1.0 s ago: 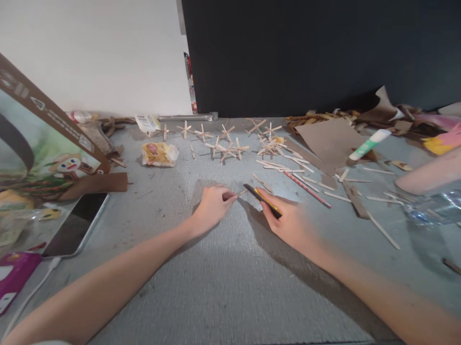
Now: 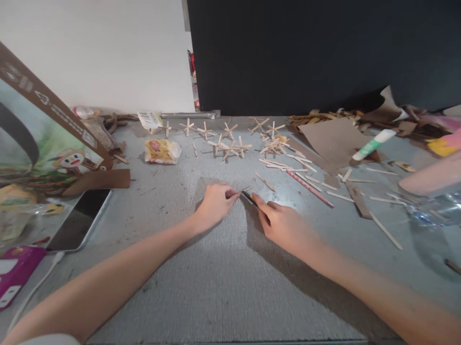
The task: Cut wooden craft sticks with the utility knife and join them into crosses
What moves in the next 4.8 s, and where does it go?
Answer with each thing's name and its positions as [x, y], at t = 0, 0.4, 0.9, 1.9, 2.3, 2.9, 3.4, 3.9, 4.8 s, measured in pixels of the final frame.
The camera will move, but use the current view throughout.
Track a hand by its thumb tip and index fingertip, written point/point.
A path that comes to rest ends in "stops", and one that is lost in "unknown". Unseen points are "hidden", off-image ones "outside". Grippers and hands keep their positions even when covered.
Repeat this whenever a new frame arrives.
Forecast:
yellow and black utility knife: [252, 201] [267, 198] [275, 196] [260, 201] [255, 204] [253, 204] [252, 205] [248, 201] [272, 192]
wooden craft stick: [237, 194] [240, 192] [242, 179] [240, 193] [239, 195] [238, 194] [238, 194] [237, 192] [249, 197]
left hand: [238, 195]/[239, 198] [237, 193]/[238, 196] [237, 185]/[234, 188] [239, 194]/[239, 198] [238, 195]/[240, 199] [237, 195]/[241, 198] [238, 195]/[241, 199] [236, 193]/[239, 198] [242, 193]/[243, 201]
right hand: [263, 211]/[251, 196] [266, 201]/[255, 191] [272, 199]/[263, 185] [266, 208]/[254, 190] [262, 211]/[250, 195] [260, 212]/[250, 195] [259, 214]/[249, 195] [259, 216]/[247, 194] [261, 195]/[267, 207]

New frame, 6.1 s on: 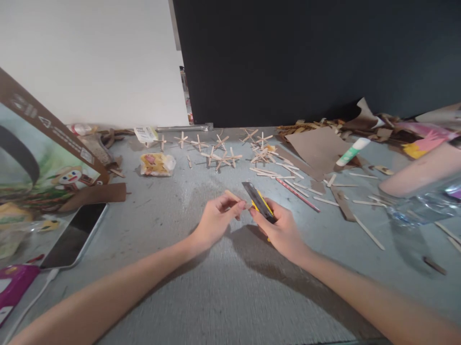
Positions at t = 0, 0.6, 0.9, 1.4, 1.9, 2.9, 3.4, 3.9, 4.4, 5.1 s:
yellow and black utility knife: [260, 204] [261, 204] [267, 200] [261, 207] [244, 213] stops
wooden craft stick: [245, 206] [235, 198] [230, 213] [227, 213] [229, 217] stops
left hand: [244, 201]/[242, 210] [240, 211]/[238, 195] [232, 219]/[237, 207] [229, 224]/[231, 210] [231, 229]/[234, 212] [231, 229]/[234, 213] stops
right hand: [250, 210]/[255, 217] [261, 207]/[251, 202] [263, 206]/[258, 201] [261, 211]/[255, 207] [251, 217]/[244, 213] [250, 218]/[249, 217] stops

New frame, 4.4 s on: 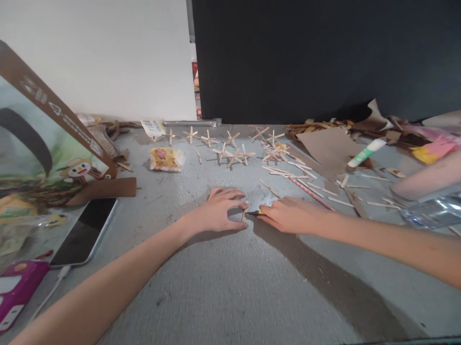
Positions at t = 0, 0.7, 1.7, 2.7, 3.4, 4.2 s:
yellow and black utility knife: [258, 213] [259, 214] [270, 208] [288, 203] [281, 221] [281, 221]
wooden craft stick: [243, 214] [243, 214] [244, 211] [255, 213] [246, 206] [251, 193]
short wooden stick piece: [269, 190] [269, 190] [269, 190] hidden [268, 185] [263, 183]
left hand: [247, 227]/[249, 212] [247, 226]/[249, 213] [249, 229]/[252, 202] [259, 226]/[256, 200] [247, 199]/[234, 188] [242, 192]/[223, 197]
right hand: [261, 216]/[266, 215] [263, 217]/[266, 217] [268, 212]/[274, 217] [262, 203]/[261, 210] [273, 190]/[274, 190] [268, 196]/[270, 200]

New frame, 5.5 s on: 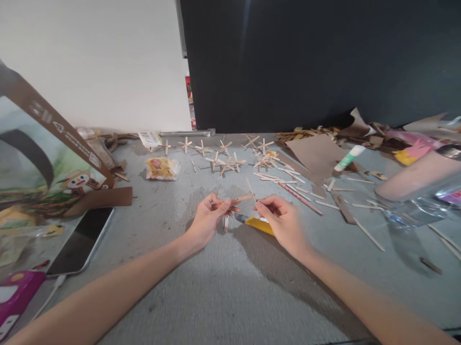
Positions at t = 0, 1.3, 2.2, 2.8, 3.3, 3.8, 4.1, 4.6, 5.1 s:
wooden craft stick: [242, 198] [232, 198] [234, 205] [237, 217] [236, 216] [236, 217] [234, 214] [230, 211] [229, 210]
short wooden stick piece: [251, 192] [235, 197] [235, 205] [244, 220] [244, 221] [243, 221] [240, 219] [236, 206] [235, 205]
short wooden stick piece: [226, 221] [226, 221] [241, 184] [230, 195] [234, 199] [234, 198] [234, 196] [232, 198] [230, 199]
left hand: [233, 201]/[218, 207] [226, 195]/[221, 202] [231, 198]/[226, 200] [241, 208]/[231, 199] [240, 208]/[229, 194] [240, 207]/[229, 195] [238, 206]/[231, 195] [232, 202]/[227, 194] [232, 202]/[228, 195]

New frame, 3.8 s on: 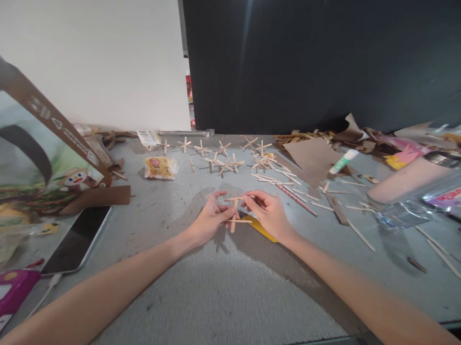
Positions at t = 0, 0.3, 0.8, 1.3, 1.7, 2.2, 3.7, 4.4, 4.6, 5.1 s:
wooden craft stick: [234, 217] [232, 214] [229, 211] [228, 210] [227, 203] [227, 204] [227, 206] [231, 206] [228, 202] [228, 200]
short wooden stick piece: [241, 221] [238, 219] [235, 206] [234, 206] [232, 205] [231, 206] [237, 211] [235, 209] [234, 204] [232, 202]
short wooden stick piece: [235, 198] [235, 196] [234, 198] [232, 199] [235, 195] [240, 195] [244, 198] [242, 194] [241, 190] [240, 191]
left hand: [239, 207]/[228, 195] [236, 206]/[229, 195] [231, 202]/[225, 194] [230, 202]/[227, 195] [228, 198]/[216, 194] [229, 200]/[213, 196] [232, 205]/[214, 204] [232, 204]/[212, 206] [231, 202]/[211, 205] [229, 201]/[211, 205]
right hand: [243, 198]/[241, 201] [246, 196]/[246, 199] [250, 202]/[249, 202] [247, 205]/[245, 203] [250, 201]/[247, 201] [249, 199]/[247, 204] [248, 199]/[245, 200] [255, 200]/[247, 200] [251, 205]/[243, 203] [250, 207]/[244, 204]

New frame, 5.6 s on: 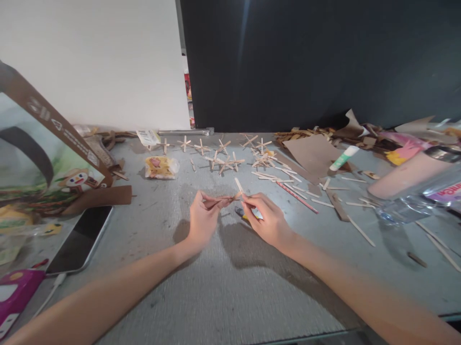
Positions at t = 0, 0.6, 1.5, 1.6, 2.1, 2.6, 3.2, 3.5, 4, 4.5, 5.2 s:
wooden craft stick: [229, 198] [229, 200] [233, 204] [233, 204] [234, 206] [231, 211] [232, 212] [229, 211] [229, 211] [231, 208] [239, 201]
short wooden stick piece: [232, 201] [232, 204] [232, 213] [231, 211] [236, 216] [230, 219] [230, 219] [227, 217] [228, 217] [233, 210] [238, 212]
short wooden stick piece: [239, 187] [240, 190] [235, 188] [235, 187] [232, 193] [231, 195] [231, 197] [228, 196] [228, 195] [230, 194] [241, 186]
left hand: [228, 198]/[208, 202] [229, 198]/[212, 202] [228, 202]/[232, 199] [233, 202]/[234, 200] [238, 205]/[237, 209] [236, 204]/[237, 209] [234, 204]/[235, 211] [233, 203]/[234, 209] [232, 202]/[233, 208] [233, 201]/[233, 204] [240, 204]/[242, 208]
right hand: [245, 206]/[239, 206] [248, 202]/[245, 206] [248, 198]/[245, 197] [249, 198]/[246, 197] [246, 201]/[242, 199] [249, 202]/[241, 201] [249, 203]/[237, 201] [246, 205]/[233, 202] [245, 204]/[234, 201] [244, 207]/[237, 208] [252, 199]/[245, 195]

